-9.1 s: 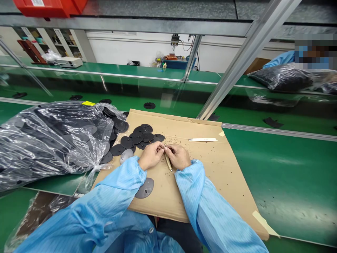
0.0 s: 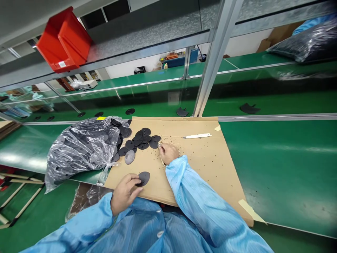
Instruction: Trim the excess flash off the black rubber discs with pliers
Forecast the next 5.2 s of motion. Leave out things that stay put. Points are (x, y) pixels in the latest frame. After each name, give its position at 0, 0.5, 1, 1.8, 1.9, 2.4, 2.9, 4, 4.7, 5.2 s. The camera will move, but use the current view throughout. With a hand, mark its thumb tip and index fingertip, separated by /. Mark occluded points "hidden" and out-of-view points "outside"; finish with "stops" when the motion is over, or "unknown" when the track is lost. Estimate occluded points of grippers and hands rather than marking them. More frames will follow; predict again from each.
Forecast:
pliers with cream handles: (161, 154) (165, 151) (175, 149) (178, 154) (175, 154) (154, 150) (138, 141) (141, 142) (136, 146) (139, 147)
dark grey rubber disc: (143, 179) (139, 155) (132, 157) stops
notched black curved piece: (182, 112) (182, 112) (182, 112) (174, 107) (163, 114) (152, 139) (152, 138) (152, 137) (152, 143) (153, 143)
left hand: (139, 188)/(140, 183) (142, 156)/(143, 154) (171, 119)/(168, 116) (174, 109)/(171, 108) (165, 114)/(162, 113) (154, 140)/(151, 136) (153, 138)/(152, 139) (154, 138)/(153, 134) (153, 138)/(154, 139) (154, 138)/(156, 139)
right hand: (161, 147)/(160, 149) (161, 147)/(160, 149) (161, 146)/(160, 148) (161, 147)/(160, 146) (161, 148)/(161, 144) (164, 151)/(165, 145) (164, 147)/(165, 138) (166, 146)/(165, 141) (161, 151)/(160, 145) (160, 153)/(159, 146)

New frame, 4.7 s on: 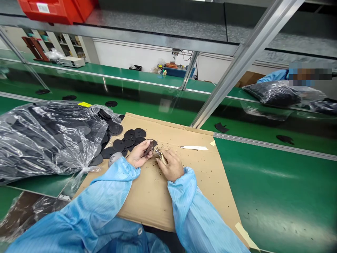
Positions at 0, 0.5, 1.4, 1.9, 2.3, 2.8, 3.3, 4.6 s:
pliers with cream handles: (161, 156) (160, 157) (154, 154) (148, 156) stops
notched black curved piece: (150, 147) (150, 148) (149, 144) (148, 137) (143, 136) (149, 142) (148, 142) (151, 146)
left hand: (152, 141)/(152, 142) (154, 142)/(154, 143) (149, 137)/(147, 139) (148, 140)/(146, 137) (147, 138)/(145, 136) (157, 148)/(155, 140) (156, 147)/(153, 140) (156, 148)/(156, 145)
right hand: (158, 158)/(158, 151) (156, 160)/(156, 152) (161, 156)/(163, 148) (149, 151)/(149, 148) (158, 149)/(155, 147) (163, 148)/(164, 147) (159, 145)/(161, 146) (157, 149)/(161, 160)

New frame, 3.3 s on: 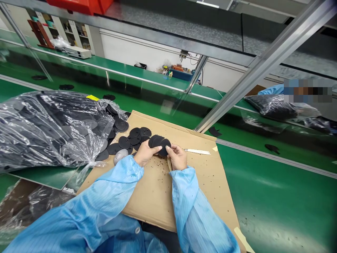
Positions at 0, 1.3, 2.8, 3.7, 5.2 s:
left hand: (163, 147)/(160, 140) (165, 149)/(164, 146) (162, 144)/(162, 149) (163, 146)/(161, 142) (162, 147)/(160, 141)
right hand: (166, 146)/(167, 147) (164, 150)/(167, 161) (165, 150)/(160, 147) (163, 148)/(163, 141) (178, 143)/(172, 142)

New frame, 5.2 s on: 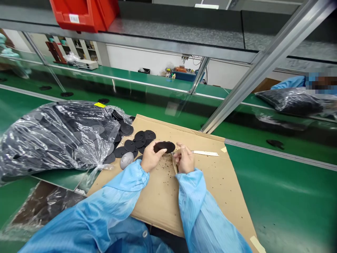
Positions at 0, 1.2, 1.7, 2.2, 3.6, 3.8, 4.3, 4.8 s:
notched black curved piece: (161, 147) (138, 108) stops
black rubber disc: (168, 147) (142, 109) stops
notched black curved piece: hidden hidden hidden hidden (156, 141) (155, 140) (162, 144) (160, 143)
black rubber disc: hidden hidden hidden (165, 146) (161, 155) (162, 154) (173, 152) (169, 146)
left hand: (166, 149)/(163, 143) (194, 126)/(194, 123) (206, 129)/(201, 126) unknown
right hand: (182, 144)/(176, 144) (190, 143)/(182, 146) (187, 145)/(182, 148) (186, 143)/(180, 146) (163, 152)/(159, 151) (165, 150)/(163, 150) (174, 150)/(173, 150) (168, 149)/(169, 145)

